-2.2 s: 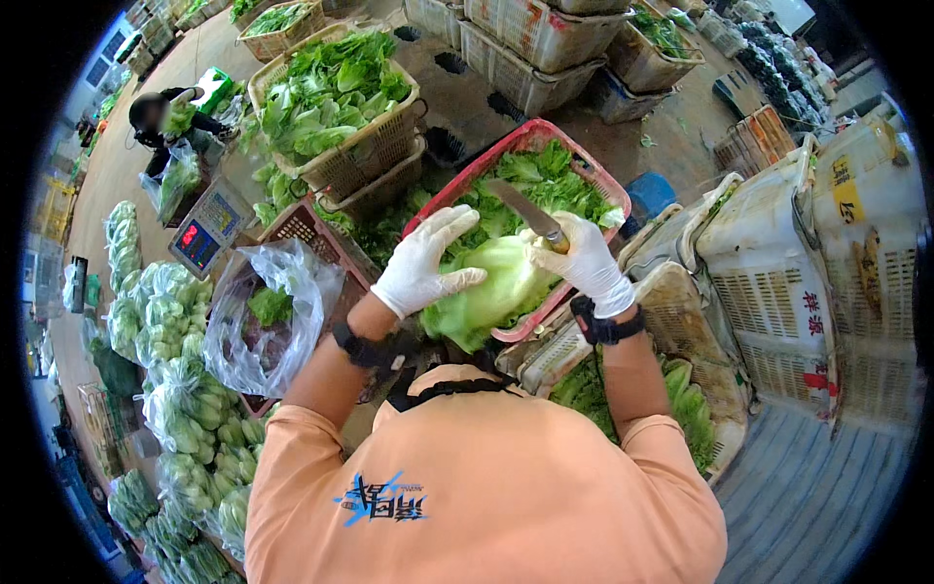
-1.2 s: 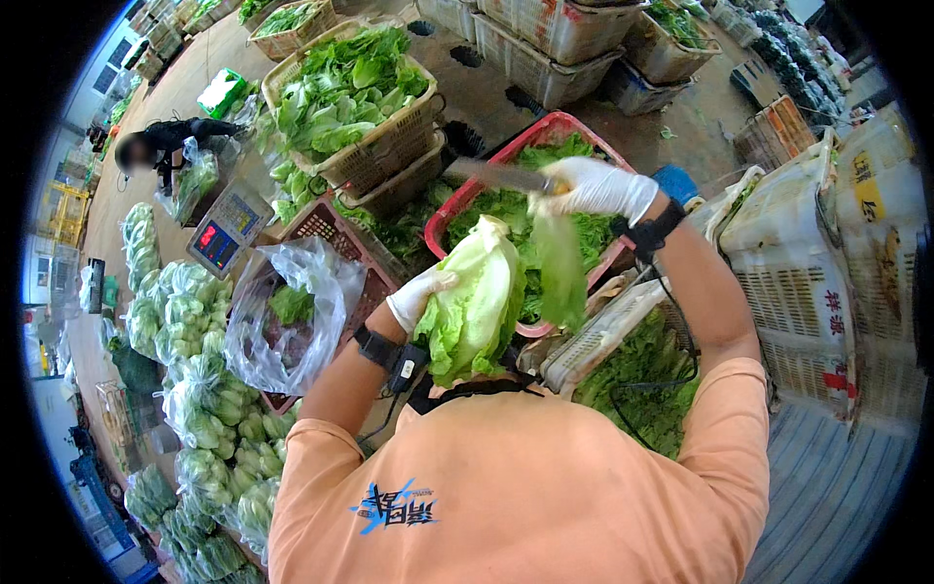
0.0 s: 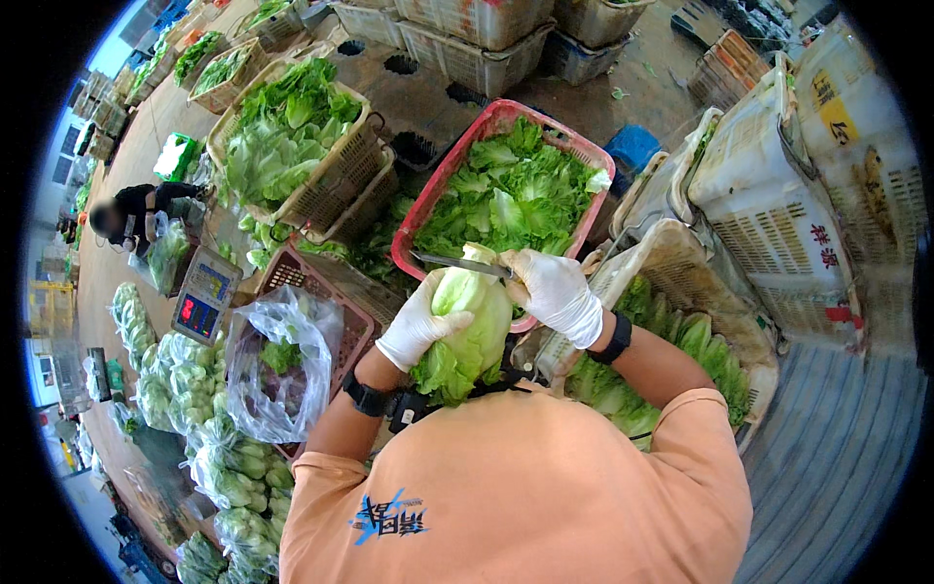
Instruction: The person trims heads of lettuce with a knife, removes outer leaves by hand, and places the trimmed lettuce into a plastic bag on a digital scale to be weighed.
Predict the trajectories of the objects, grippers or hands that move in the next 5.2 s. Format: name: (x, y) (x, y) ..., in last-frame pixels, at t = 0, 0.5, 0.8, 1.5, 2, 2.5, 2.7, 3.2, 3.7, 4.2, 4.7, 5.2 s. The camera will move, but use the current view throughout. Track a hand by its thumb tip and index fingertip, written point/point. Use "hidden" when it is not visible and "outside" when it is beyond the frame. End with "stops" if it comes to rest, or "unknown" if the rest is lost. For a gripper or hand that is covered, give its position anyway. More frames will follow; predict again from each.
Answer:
knife: (467, 264) (506, 252) (461, 242) (626, 246) hidden hidden hidden hidden hidden hidden hidden (641, 350)
head of lettuce: (467, 324) (449, 288) (454, 317) (431, 272) (435, 299) (247, 387) (270, 360) (317, 330) (325, 335) stops
head of lettuce: (280, 355) (280, 355) (280, 355) (280, 355) (280, 355) (280, 355) (280, 355) (280, 355) (288, 336) (302, 337) (295, 350) (295, 350)
clear plastic bag: (283, 362) (283, 362) (283, 362) (283, 362) (283, 362) (283, 362) (282, 369) (291, 354) (294, 357) (297, 358) (294, 357) (306, 349)
left hand: (472, 319)/(464, 271) (467, 312)/(427, 235) (447, 316)/(441, 257) (472, 313)/(468, 277) (474, 339)/(470, 317) (249, 379)/(219, 374) (285, 356)/(267, 343) (344, 322)/(330, 301) (327, 324)/(310, 313) (331, 300)/(318, 290) (280, 370)/(263, 350) (295, 316)/(302, 327)
right hand: (510, 282)/(503, 262) (478, 263)/(489, 238) (461, 248)/(465, 232) (616, 240)/(629, 220) (633, 338)/(641, 329) (392, 306)/(387, 257) (309, 332)/(317, 293) (348, 297)/(347, 291) (347, 312)/(343, 305) (343, 316)/(340, 308) (323, 336)/(324, 301) (646, 383)/(646, 383)

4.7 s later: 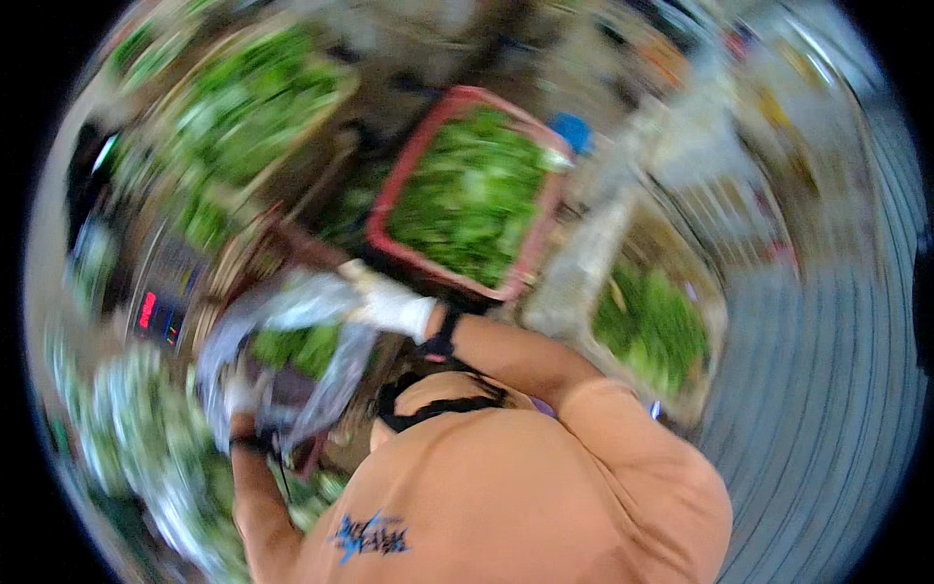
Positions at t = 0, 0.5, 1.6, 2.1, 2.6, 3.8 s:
knife: hidden (632, 300) hidden hidden (630, 251) (555, 200)
head of lettuce: hidden hidden (687, 283) (566, 285) (585, 282) (546, 259)
clear plastic bag: (285, 355) (310, 330) (280, 359) stops
left hand: (267, 375)/(240, 354) (348, 279)/(345, 297) (672, 312)/(683, 250) (556, 246)/(548, 237) (586, 274)/(559, 241) (518, 224)/(511, 216)
right hand: (349, 314)/(342, 275) (642, 325)/(637, 328) (687, 285)/(696, 265) (594, 300)/(601, 296) (629, 261)/(627, 242) (556, 251)/(553, 217)

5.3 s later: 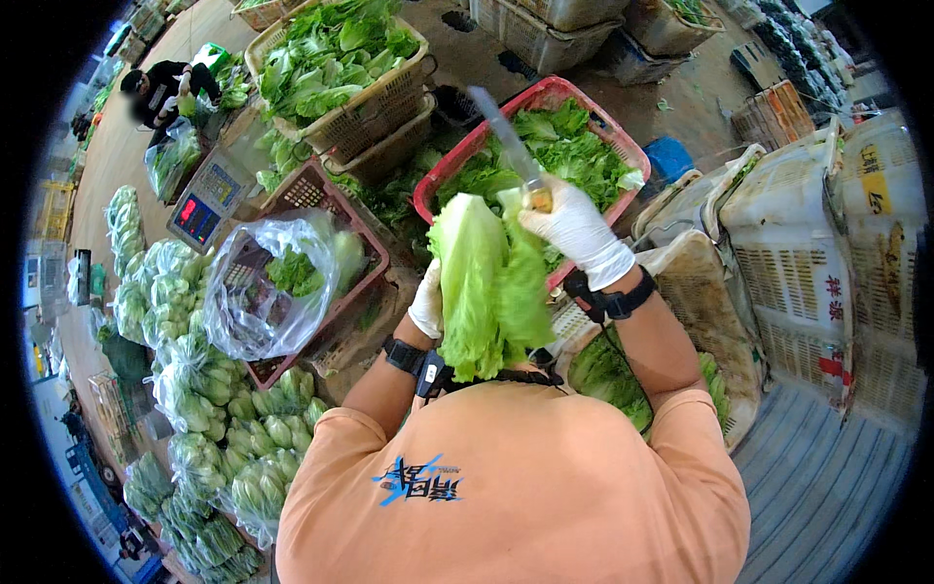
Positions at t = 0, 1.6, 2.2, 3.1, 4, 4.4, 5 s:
knife: (514, 149) (504, 213) (484, 228) (704, 353) (686, 335) (692, 333) (720, 281)
head of lettuce: (470, 285) (277, 291) hidden hidden hidden (271, 298) (271, 298)
head of lettuce: hidden hidden hidden (731, 386) (731, 386) (704, 391) (773, 371)
left hand: (435, 256)/(476, 245) (267, 304)/(286, 310) (266, 300)/(255, 297) (532, 287)/(536, 278) (514, 309)/(512, 298) (507, 321)/(504, 308) (648, 341)/(661, 257)
right hand: (521, 214)/(523, 202) (488, 249)/(483, 243) (466, 269)/(465, 254) (702, 365)/(711, 357) (681, 341)/(691, 340) (682, 354)/(698, 341) (686, 319)/(692, 278)

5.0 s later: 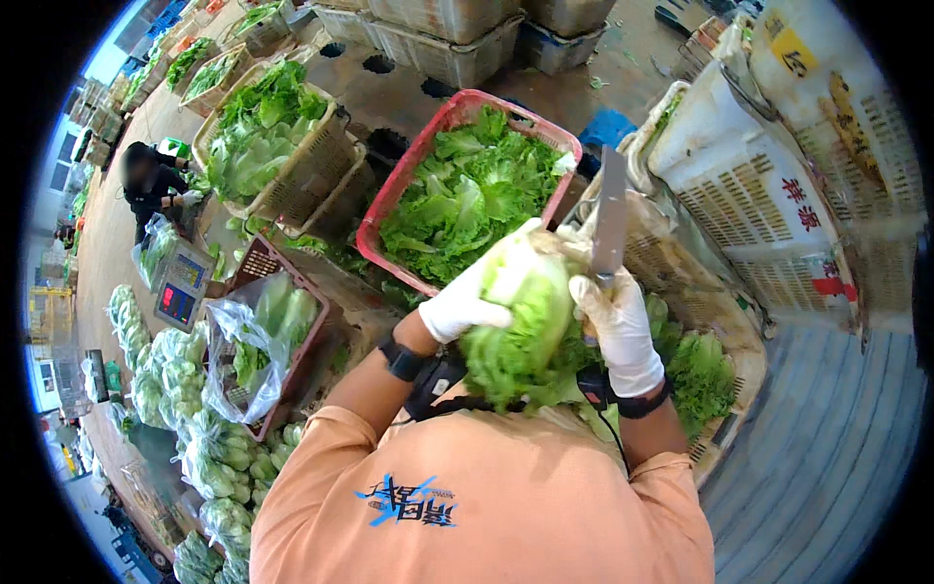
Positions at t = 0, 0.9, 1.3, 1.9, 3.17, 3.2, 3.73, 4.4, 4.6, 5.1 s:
knife: (609, 231) (508, 215) (399, 146) (465, 202) (463, 130) (453, 125) (358, 234) (425, 205) (453, 207) (432, 195)
head of lettuce: (522, 318) (340, 246) (345, 269) (316, 272) (296, 285) (295, 283) (276, 293) (272, 243) (270, 232) (254, 199)
loose lettuce leaf: hidden hidden hidden hidden hidden hidden hidden hidden (393, 291) (391, 183)
left hand: (514, 322)/(538, 229) (369, 282)/(388, 231) (357, 277)/(395, 251) (389, 238)/(413, 223) (362, 284)/(407, 276) (360, 280)/(405, 273) (369, 287)/(398, 277) (385, 254)/(404, 245) (396, 248)/(401, 237) (394, 202)/(433, 202)
right hand: (572, 286)/(578, 239) (528, 234)/(536, 235) (409, 184)/(423, 186) (458, 243)/(448, 238) (455, 150)/(468, 139) (457, 147)/(473, 133) (380, 249)/(393, 223) (415, 246)/(434, 211) (448, 240)/(449, 230) (486, 223)/(465, 231)

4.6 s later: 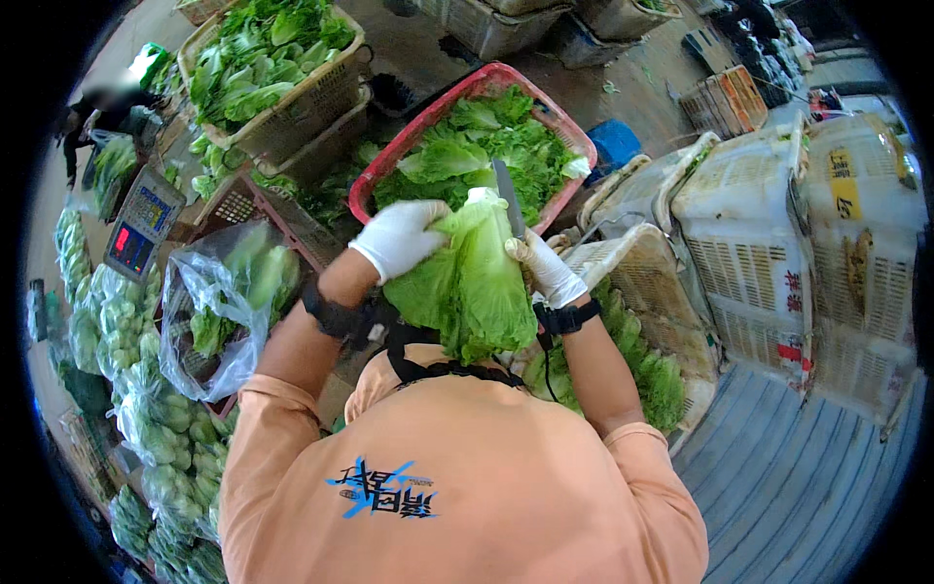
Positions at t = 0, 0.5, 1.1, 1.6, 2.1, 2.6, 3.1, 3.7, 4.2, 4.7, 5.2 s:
knife: (511, 204) (497, 188) (478, 167) (480, 164) (500, 119) (416, 198) (428, 200) (427, 244) (526, 250) hidden hidden
head of lettuce: (485, 277) (540, 290) (473, 283) (452, 273) (420, 285) (426, 287) (418, 304) (415, 303) (417, 323) (409, 242) (407, 303)
loose lettuce leaf: (425, 280) (450, 159) hidden hidden hidden hidden hidden hidden hidden hidden hidden
left hand: (444, 236)/(446, 222) (459, 185)/(487, 191) (456, 249)/(465, 209) (450, 255)/(435, 212) (406, 273)/(418, 227) (401, 245)/(426, 234) (406, 278)/(443, 245) (414, 272)/(428, 245) (423, 325)/(426, 272) (353, 207)/(402, 196) (317, 301)/(361, 268)
right hand: (508, 244)/(490, 223) (547, 235)/(512, 232) (478, 212)/(493, 191) (462, 205)/(471, 201) (504, 154)/(510, 140) (424, 239)/(442, 228) (473, 231)/(477, 224) (454, 257)/(454, 240) (541, 261)/(545, 261) (653, 269)/(656, 268) (678, 243)/(693, 232)

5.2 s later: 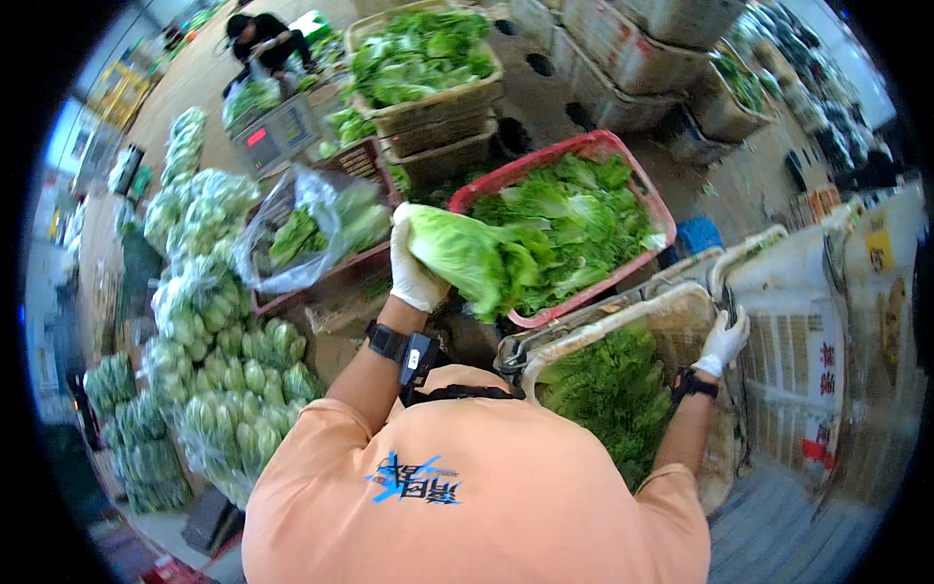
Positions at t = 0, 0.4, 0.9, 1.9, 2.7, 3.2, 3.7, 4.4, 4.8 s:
head of lettuce: (467, 258) (398, 282) (280, 237) (268, 230) (291, 259) (291, 237) (298, 250) (278, 231) (253, 210)
clear plastic bag: (306, 229) (306, 229) (339, 230) (326, 231) (287, 228) (277, 219) (276, 226) (281, 208) (319, 206)
left hand: (401, 216)/(443, 214) (380, 251)/(381, 231) (265, 267)/(264, 269) (222, 248)/(231, 237) (195, 258)/(213, 242) (179, 229)/(213, 207) (175, 241)/(208, 213) (186, 217)/(212, 195) (189, 214)/(200, 205)
right hand: (725, 312)/(741, 304) (387, 306)/(411, 238) (292, 245)/(267, 221) (377, 185)/(375, 188) (320, 274)/(296, 260) (322, 276)/(303, 276) (295, 244)/(302, 236) (297, 274)/(289, 253) (396, 184)/(374, 154)

